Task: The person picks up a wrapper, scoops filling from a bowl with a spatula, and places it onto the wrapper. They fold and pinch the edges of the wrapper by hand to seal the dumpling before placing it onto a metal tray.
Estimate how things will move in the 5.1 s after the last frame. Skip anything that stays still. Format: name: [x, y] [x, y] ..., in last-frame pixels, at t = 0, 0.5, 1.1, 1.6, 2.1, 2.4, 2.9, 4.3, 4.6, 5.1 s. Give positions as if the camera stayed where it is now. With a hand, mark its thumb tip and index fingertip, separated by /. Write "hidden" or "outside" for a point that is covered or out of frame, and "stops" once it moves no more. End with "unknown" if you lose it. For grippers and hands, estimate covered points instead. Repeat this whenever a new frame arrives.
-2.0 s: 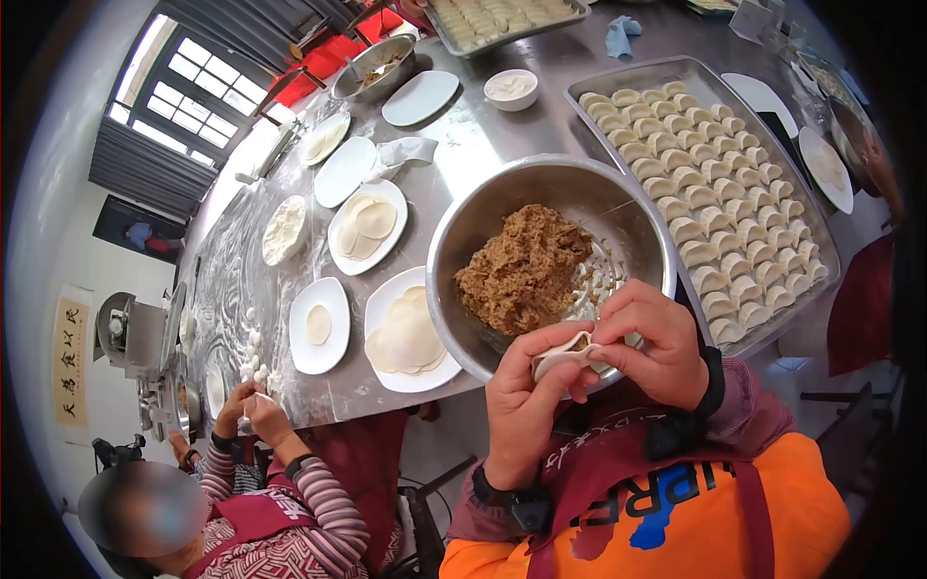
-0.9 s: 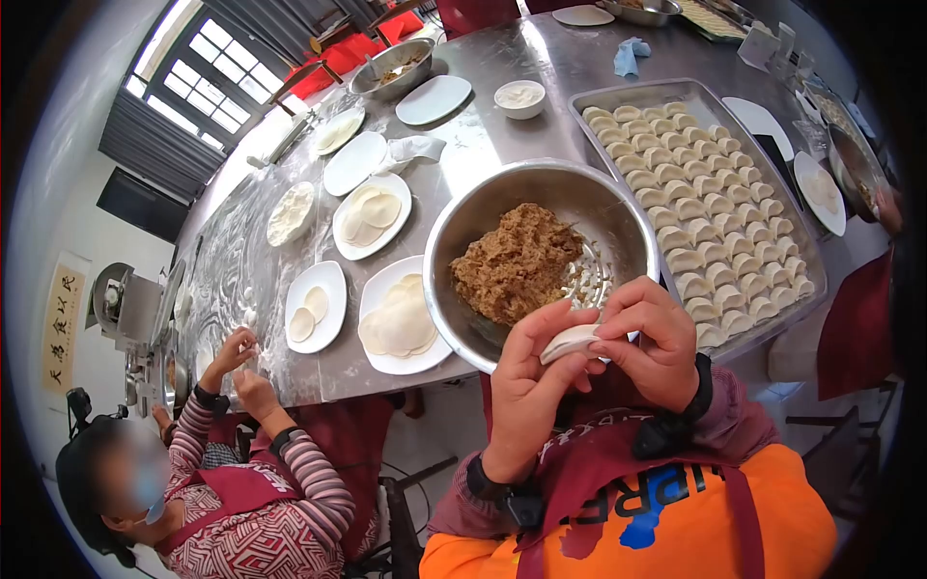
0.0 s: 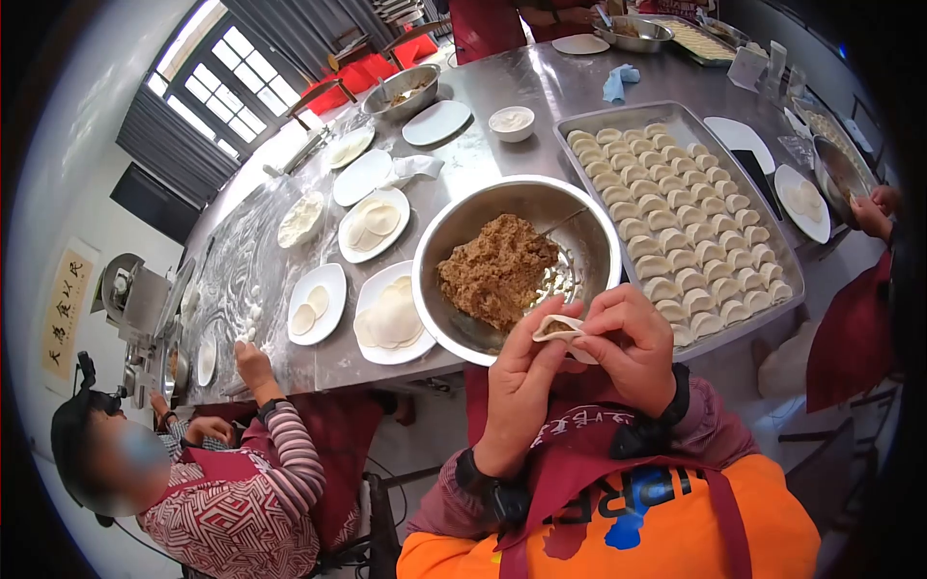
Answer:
crescent dumpling: [562, 331] [555, 344] [567, 347] [569, 352] [567, 351] [571, 352] [577, 341] [584, 345] [569, 355] [582, 339]
left hand: [562, 342]/[555, 297] [556, 349]/[547, 308] [562, 355]/[560, 316] [563, 355]/[562, 318] [564, 349]/[555, 305] [572, 355]/[569, 309] [575, 362]/[556, 301] [584, 359]/[576, 325] [579, 360]/[574, 319] [526, 328]/[580, 305]
right hand: [580, 339]/[589, 331] [572, 345]/[579, 335] [573, 343]/[580, 333] [574, 347]/[582, 339] [572, 345]/[575, 337] [572, 344]/[577, 335] [578, 334]/[583, 325] [581, 350]/[573, 342] [583, 351]/[574, 338] [594, 329]/[581, 318]

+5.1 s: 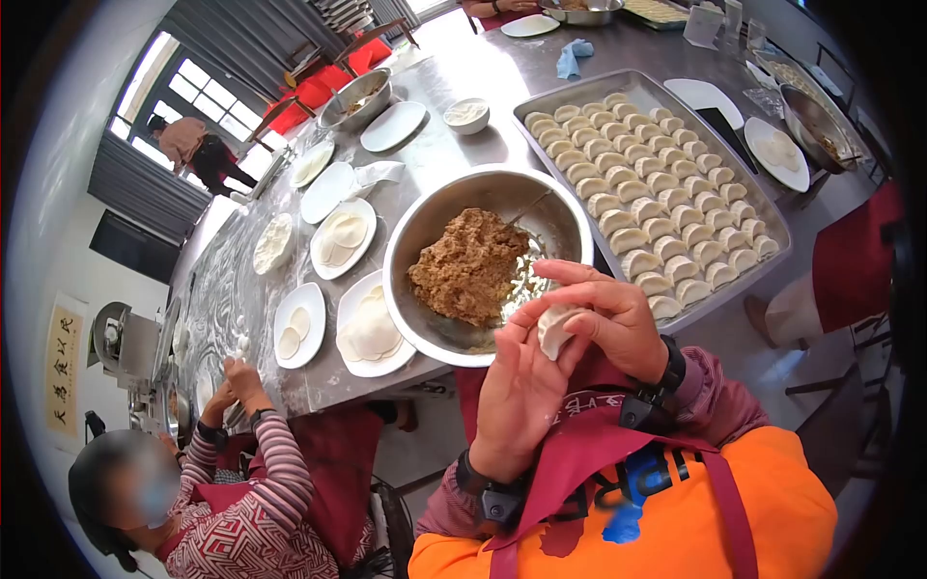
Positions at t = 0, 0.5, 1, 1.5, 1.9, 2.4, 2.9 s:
crescent dumpling: [555, 329] [567, 329] [561, 348] [554, 355] [558, 353] [564, 350] [565, 339]
left hand: [492, 326]/[549, 293] [497, 327]/[558, 298] [503, 321]/[569, 299] [501, 318]/[571, 307] [513, 318]/[583, 317] [512, 317]/[580, 310] [497, 317]/[562, 293]
right hand: [566, 317]/[551, 307] [578, 319]/[562, 299] [573, 337]/[560, 333] [566, 352]/[558, 352] [564, 369]/[568, 365] [576, 350]/[569, 349] [577, 324]/[564, 319]

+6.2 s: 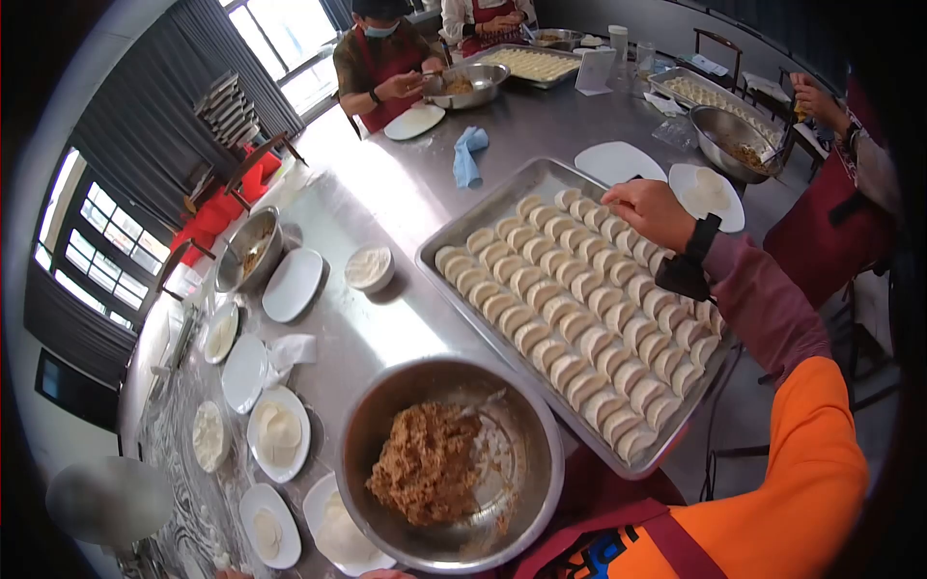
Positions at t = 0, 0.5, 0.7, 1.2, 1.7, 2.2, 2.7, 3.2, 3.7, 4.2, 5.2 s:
left hand: outside [530, 570]/[528, 559] [521, 562]/[517, 551] [573, 566]/[573, 555] [550, 577]/[550, 564] [543, 571]/[544, 560] [541, 561]/[541, 546] outside outside outside outside/[517, 578]
right hand: [617, 208]/[609, 202] [623, 539]/[611, 539] [597, 539]/[585, 538] [616, 535]/[600, 527] [588, 502]/[581, 493] [617, 507]/[613, 500] [593, 483]/[583, 479] [599, 505]/[597, 502] [613, 481]/[606, 478] [633, 523]/[626, 513] [597, 508]/[589, 508]

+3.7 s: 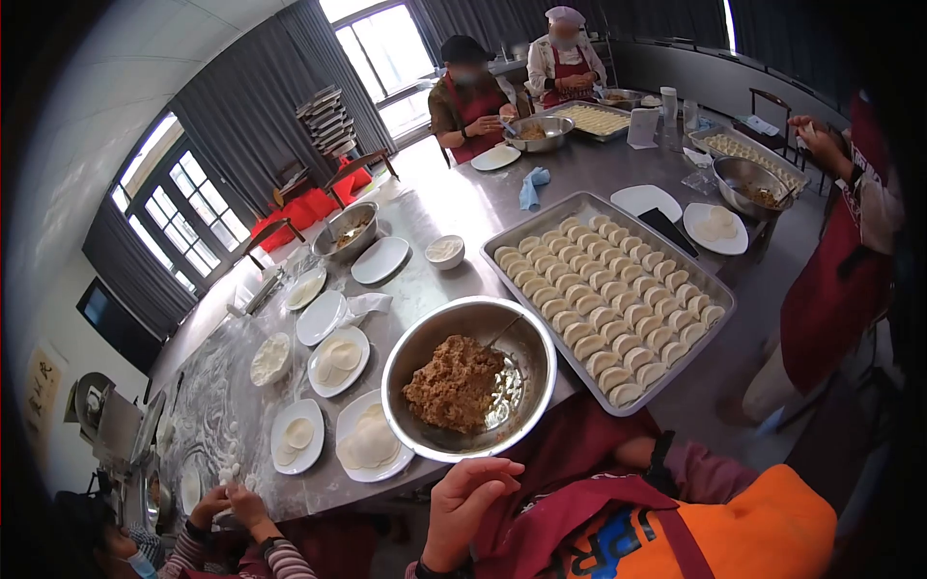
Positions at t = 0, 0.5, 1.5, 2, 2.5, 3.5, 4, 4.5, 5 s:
left hand: [500, 484]/[505, 466] [496, 489]/[500, 475] [495, 488]/[500, 476] [488, 492]/[493, 481] [482, 495]/[489, 483] outside outside unknown
right hand: [608, 459]/[603, 458] [618, 492]/[614, 485] [587, 471]/[581, 475] [593, 479]/[584, 471] [582, 466]/[578, 474] [602, 441]/[599, 455] [651, 346]/[642, 355] unknown

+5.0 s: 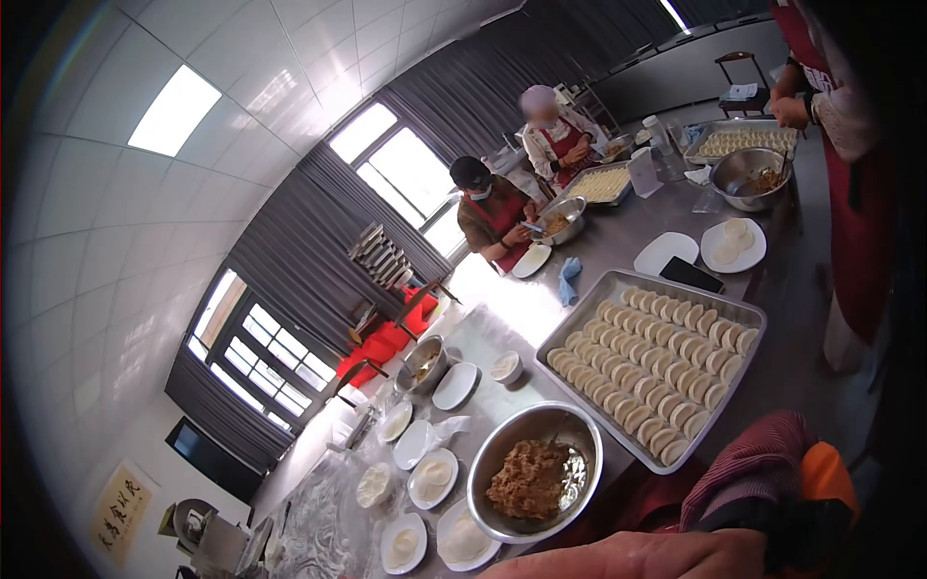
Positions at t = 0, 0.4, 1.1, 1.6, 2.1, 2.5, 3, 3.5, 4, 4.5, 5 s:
round dumpling wrapper: hidden hidden hidden hidden [469, 526] [469, 532] [448, 530] [458, 529] [455, 510] [486, 507] [483, 498]
flat metal spatula: [556, 430] [556, 430] [556, 430] [556, 430] [556, 430] [544, 437] [529, 439] [541, 473] [536, 453] [533, 437] [537, 429]
left hand: outside outside [446, 537]/[439, 532] [466, 530]/[457, 531] [466, 528]/[458, 523] [459, 528]/[457, 525] [437, 537]/[436, 530] [446, 530]/[444, 521] [448, 515]/[445, 504] [476, 510]/[472, 497] [485, 512]/[486, 496]

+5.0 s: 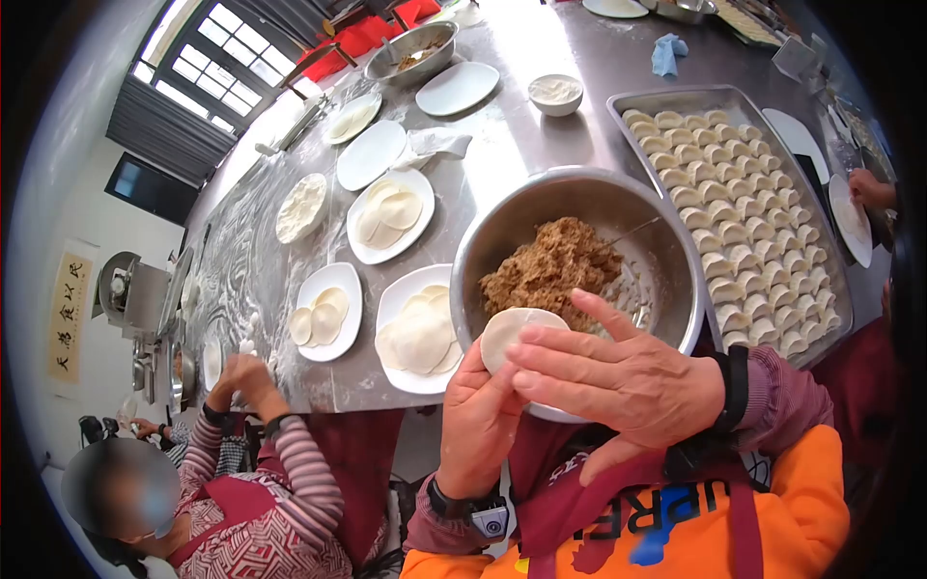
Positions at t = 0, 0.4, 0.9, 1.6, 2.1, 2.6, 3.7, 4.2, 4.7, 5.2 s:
round dumpling wrapper: [519, 340] [530, 367] [451, 349] [453, 353] [464, 353] [474, 354] [466, 320] [438, 336] [460, 340] [513, 333]
flat metal spatula: [633, 230] [633, 230] [633, 230] [624, 236] [595, 208] [616, 221] [567, 356] [579, 228] [592, 261] [571, 294]
left hand: [510, 366]/[512, 323] [514, 384]/[515, 340] [436, 369]/[428, 328] [411, 372]/[441, 325] unknown
right hand: [587, 469]/[528, 371] [582, 409]/[548, 314] [680, 236]/[682, 180] [656, 224]/[650, 219] [635, 196]/[619, 198] [653, 196]/[634, 205] [642, 399]/[622, 390] [641, 220]/[618, 216] [643, 238]/[622, 241] [659, 276]/[632, 270]

